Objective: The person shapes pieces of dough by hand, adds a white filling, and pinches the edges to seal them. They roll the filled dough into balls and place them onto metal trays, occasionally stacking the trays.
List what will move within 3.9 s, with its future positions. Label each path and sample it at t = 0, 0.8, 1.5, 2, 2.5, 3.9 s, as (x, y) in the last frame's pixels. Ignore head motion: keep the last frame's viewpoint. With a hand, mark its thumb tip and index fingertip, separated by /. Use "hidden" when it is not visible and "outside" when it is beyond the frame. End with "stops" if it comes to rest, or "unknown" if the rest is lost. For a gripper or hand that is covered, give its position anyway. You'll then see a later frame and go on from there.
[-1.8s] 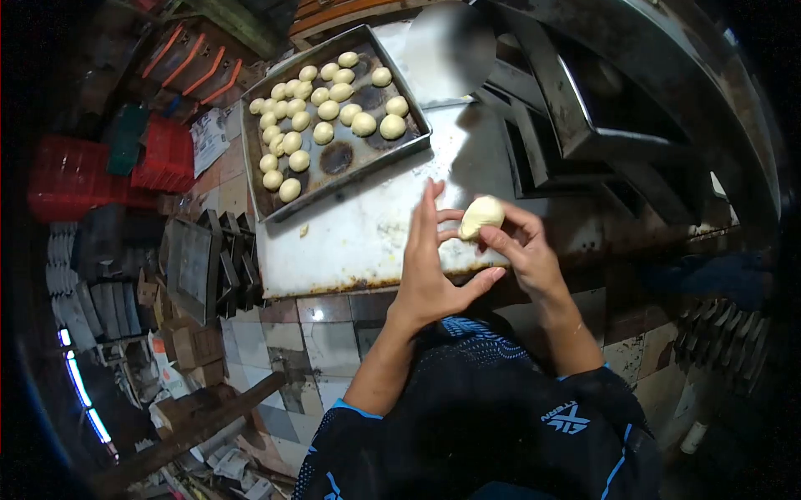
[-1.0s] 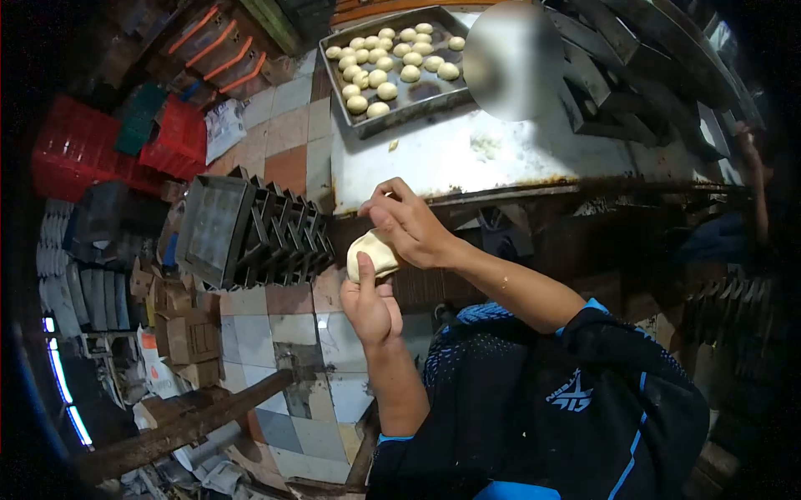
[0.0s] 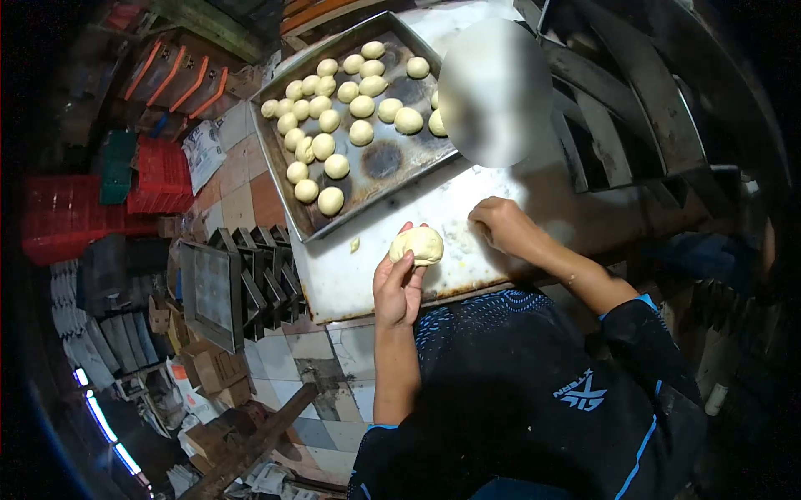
pale dough ball: (417, 246) (406, 249) (337, 479) (362, 498) (663, 414) hidden
pinch of white filling: (476, 225) (428, 242) hidden hidden hidden hidden
left hand: (406, 248)/(411, 226) (399, 257)/(388, 222) (354, 485)/(318, 467) outside/(372, 492) (704, 425)/(716, 350) (389, 270)/(380, 256)
right hand: (482, 226)/(470, 214) (433, 241)/(426, 232) (344, 487)/(335, 471) outside/(370, 492) (680, 390)/(685, 386) unknown

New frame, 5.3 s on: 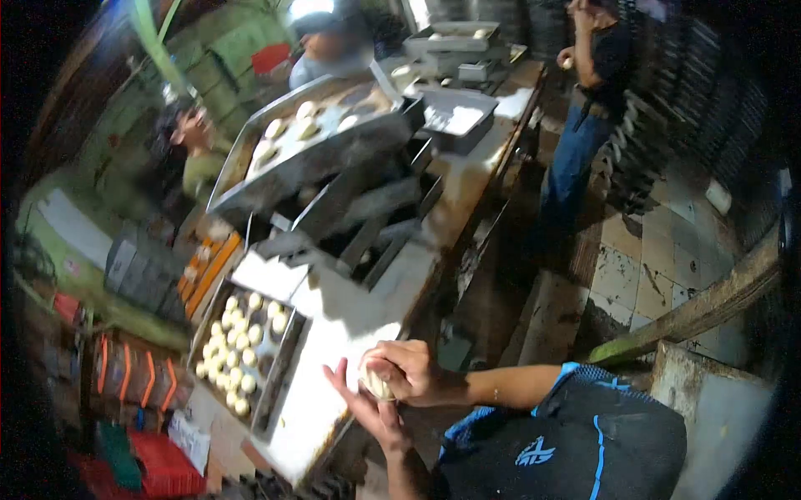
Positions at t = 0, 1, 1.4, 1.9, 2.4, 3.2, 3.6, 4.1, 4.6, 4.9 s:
pale dough ball: (378, 381) (332, 435) (324, 403) (311, 383) (283, 419) (359, 499) (356, 424) (339, 251) (342, 110) hidden
pinch of white filling: hidden (313, 366) (308, 350) hidden hidden hidden hidden hidden hidden hidden
left hand: (376, 386)/(344, 360) (280, 431)/(281, 418) (275, 389)/(280, 381) (268, 370)/(272, 361) (254, 441)/(233, 437) outside (327, 411)/(286, 375) (363, 206)/(351, 200) (267, 317)/(249, 303) (254, 393)/(250, 391)
right hand: (370, 365)/(367, 361) (320, 361)/(312, 365) (309, 349)/(309, 349) (283, 359)/(269, 354) (246, 432)/(237, 427) outside (315, 422)/(292, 407) (329, 217)/(306, 202) (334, 110)/(333, 105) (268, 164)/(262, 141)

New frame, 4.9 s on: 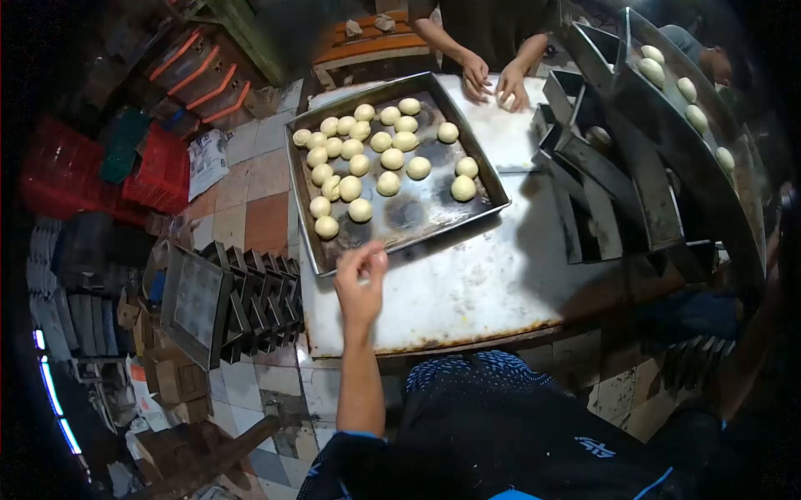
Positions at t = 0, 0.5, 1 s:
pale dough ball: (360, 210) (477, 242) (595, 312)
left hand: (387, 260)/(382, 251) (492, 256)/(475, 235) (587, 320)/(576, 288)
right hand: (758, 231)/(762, 191) (570, 313)/(569, 280) (607, 327)/(608, 295)

